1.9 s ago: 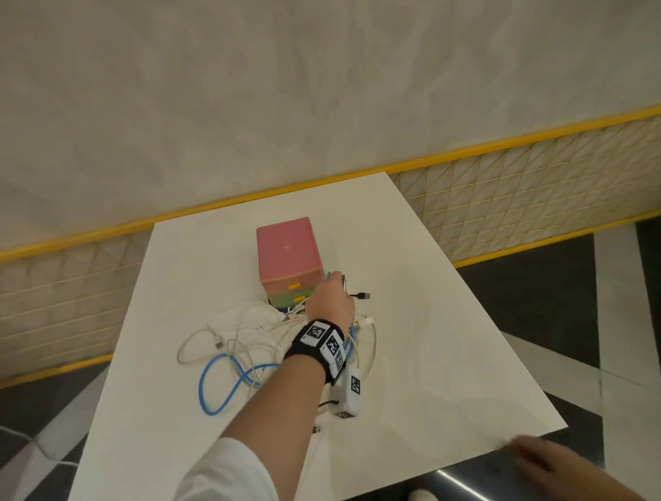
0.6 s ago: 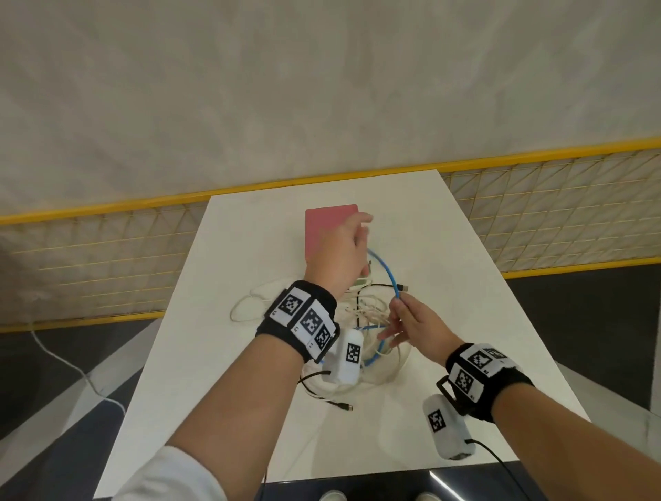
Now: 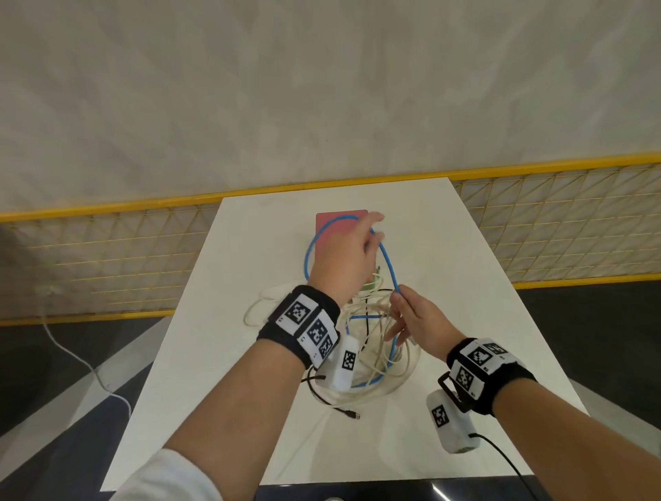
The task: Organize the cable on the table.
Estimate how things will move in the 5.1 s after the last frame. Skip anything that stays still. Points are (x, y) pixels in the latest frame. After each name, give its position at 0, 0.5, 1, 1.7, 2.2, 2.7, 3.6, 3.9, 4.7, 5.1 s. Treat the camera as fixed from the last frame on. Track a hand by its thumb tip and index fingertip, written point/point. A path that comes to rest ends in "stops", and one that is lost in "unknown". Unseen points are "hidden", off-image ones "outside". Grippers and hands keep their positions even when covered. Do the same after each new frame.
blue cable: (380, 248) (387, 260) (384, 254) (346, 247) (330, 246) (331, 251) (314, 266) (297, 270) (301, 274) (319, 301)
bunch of white cables: (377, 341) (379, 343) (383, 360) (382, 362) (382, 358) stops
left hand: (382, 232)/(387, 226) (389, 234)/(377, 247) (372, 211)/(361, 232) (388, 287)/(375, 288) (380, 277)/(373, 287) (377, 293)/(357, 309) (304, 233)/(318, 236) (348, 268)/(357, 272) (361, 237)/(363, 252) (350, 228)/(355, 235)
right hand: (392, 293)/(393, 311) (390, 293)/(392, 311) (393, 301)/(396, 318) (384, 301)/(382, 312) (379, 313)/(377, 322) (385, 316)/(388, 329) (387, 318)/(384, 319) (384, 338)/(381, 328) (352, 296)/(349, 306) (372, 295)/(374, 310)

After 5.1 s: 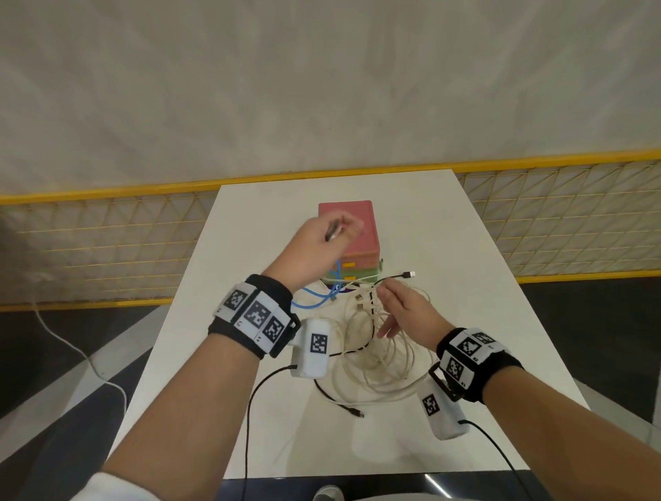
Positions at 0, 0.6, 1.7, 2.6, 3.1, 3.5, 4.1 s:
blue cable: (325, 294) (317, 287) (326, 296) (315, 276) (332, 271) (312, 297) (318, 301)
black USB cable: (364, 346) (364, 346) (364, 346) (364, 346) (364, 346) (364, 346) (315, 388)
bunch of white cables: (384, 353) (387, 349) (390, 340) (387, 345) (389, 343) (373, 342) (373, 324)
left hand: (360, 219)/(364, 227) (312, 208)/(317, 197) (329, 212)/(326, 216) (382, 290)/(366, 300) (366, 289)/(346, 304) (306, 240)/(307, 227) (304, 308)/(296, 328)
right hand: (378, 289)/(381, 305) (387, 306)/(391, 325) (389, 302)/(395, 320) (383, 302)/(388, 318) (372, 306)/(373, 319) (336, 303)/(316, 296) (326, 373)/(318, 365)

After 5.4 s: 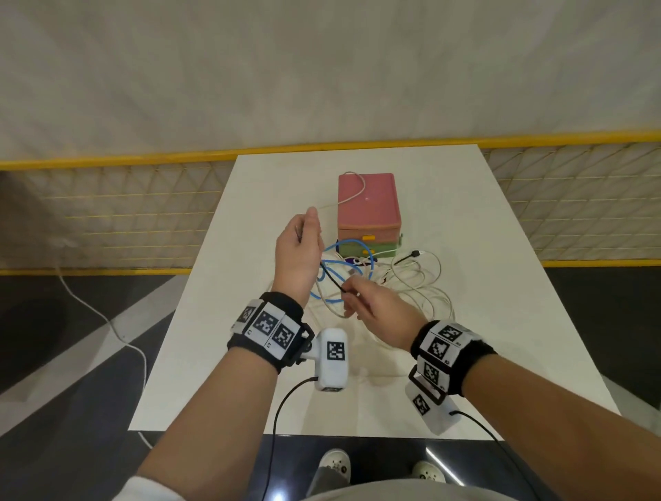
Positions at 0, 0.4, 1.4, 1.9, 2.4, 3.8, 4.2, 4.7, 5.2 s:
blue cable: (346, 264) (337, 265) (342, 284) (311, 270) (334, 243) (325, 283) (337, 278) (333, 273) (340, 262)
black USB cable: (336, 281) (323, 257) (272, 221) (293, 225) (290, 222) hidden (296, 258) (299, 237) (305, 246)
bunch of white cables: (413, 289) (400, 315) (390, 322) (359, 304) (381, 285) (366, 291) (367, 304) (387, 299) (385, 291)
left hand: (312, 209)/(321, 233) (264, 143)/(262, 183) (352, 239)/(342, 260) (299, 228)/(279, 193) (294, 234)/(286, 214) (350, 204)/(349, 205) (306, 165)/(313, 169) (307, 181)/(288, 180) (337, 181)/(325, 195)
right hand: (347, 294)/(346, 300) (373, 289)/(375, 304) (367, 263)/(361, 269) (334, 266)/(322, 265) (314, 284)/(319, 285) (334, 223)/(352, 175) (323, 235)/(318, 244) (369, 227)/(376, 231) (370, 214)/(373, 219)

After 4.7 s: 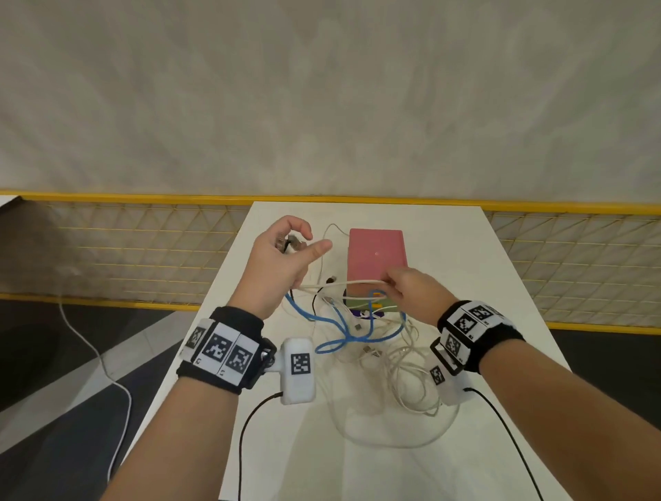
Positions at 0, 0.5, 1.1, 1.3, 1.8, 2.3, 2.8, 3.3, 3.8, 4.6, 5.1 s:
blue cable: (347, 333) (353, 320) (371, 323) (367, 312) (366, 320) (362, 334) (361, 334) (367, 336) (369, 343) (368, 351) (348, 351)
black USB cable: (317, 295) (319, 302) (320, 301) (321, 301) (330, 292) (327, 294) (325, 295) (323, 296) hidden hidden (309, 296)
bunch of white cables: (398, 362) (396, 353) (401, 345) (404, 345) (403, 343) (397, 349) (396, 354) (399, 363) (400, 370) (400, 370) (386, 365)
left hand: (327, 241)/(310, 240) (354, 241)/(341, 253) (375, 253)/(360, 268) (336, 217)/(325, 235) (332, 265)/(312, 207) (386, 289)/(374, 298) (368, 278)/(369, 259) (348, 260)/(344, 249) (354, 270)/(342, 282) (347, 300)/(349, 301) (274, 305)/(281, 304)
right hand: (380, 285)/(386, 289) (383, 273)/(386, 278) (392, 275)/(394, 289) (401, 295)/(399, 308) (418, 282)/(428, 304) (384, 295)/(366, 293) (389, 307)/(391, 318) (406, 316)/(409, 331) (412, 340)/(416, 350) (399, 348)/(400, 351) (398, 334)/(383, 333)

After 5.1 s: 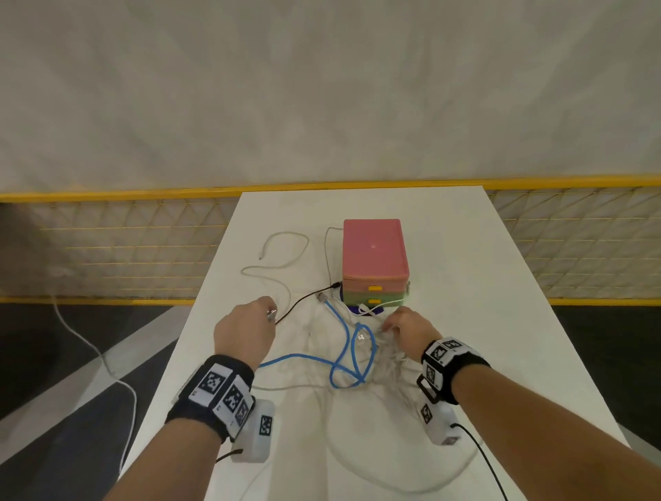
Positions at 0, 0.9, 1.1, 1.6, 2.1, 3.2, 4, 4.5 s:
blue cable: (346, 356) (347, 368) (348, 363) (361, 350) (354, 360) (359, 388) (362, 398) (359, 379)
black USB cable: (302, 300) (327, 290) (329, 303) (336, 343) (330, 316) (320, 314) stops
bunch of white cables: (387, 367) (396, 380) (394, 374) (398, 376) (409, 388) (412, 399) stops
left hand: (264, 312)/(273, 310) (326, 301)/(328, 301) (362, 270)/(368, 269) (372, 247)/(369, 271) (304, 207)/(318, 204) (346, 233)/(338, 257) (378, 267)/(370, 244) (339, 255)/(331, 250)
right hand: (398, 331)/(383, 331) (382, 295)/(386, 300) (368, 282)/(378, 282) (374, 286)/(366, 291) (392, 312)/(398, 332) (408, 300)/(407, 322) (406, 313)/(406, 332) (417, 324)/(420, 343)

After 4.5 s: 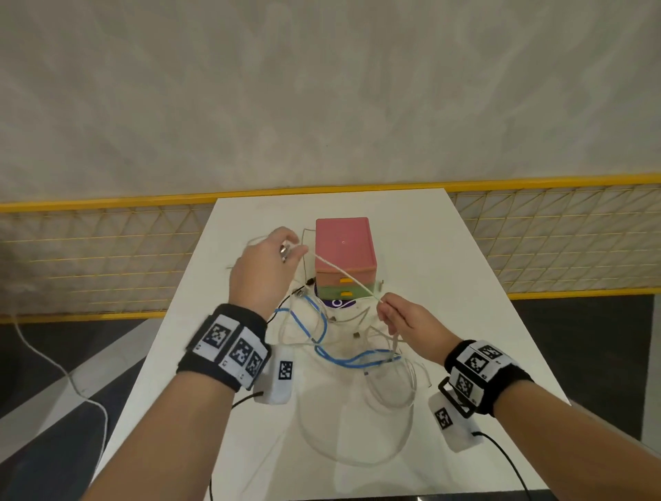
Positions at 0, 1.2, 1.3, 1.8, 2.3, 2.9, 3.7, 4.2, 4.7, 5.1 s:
blue cable: (328, 354) (330, 367) (329, 367) (334, 374) (339, 373) (370, 361) (335, 370) (335, 376) (342, 377) (348, 371)
black USB cable: (293, 293) (303, 281) (305, 281) (308, 279) hidden hidden (302, 294) (295, 296) hidden hidden
bunch of white cables: (380, 367) (369, 362) (368, 362) (376, 366) (378, 363) (365, 347) (378, 341) (373, 343) (366, 344) (362, 350)
left hand: (307, 242)/(300, 239) (286, 257)/(264, 225) (289, 263)/(285, 238) (297, 275)/(303, 278) (321, 270)/(324, 269) (324, 220)/(324, 241) (276, 211)/(270, 234) (290, 218)/(285, 243) (330, 248)/(315, 264) (359, 273)/(352, 281)
right hand: (382, 305)/(384, 322) (402, 334)/(395, 324) (399, 337)/(393, 327) (403, 339)/(397, 332) (386, 291)/(387, 290) (351, 278)/(350, 292) (384, 271)/(384, 290) (372, 274)/(369, 291) (364, 283)/(358, 297) (356, 278)/(353, 293)

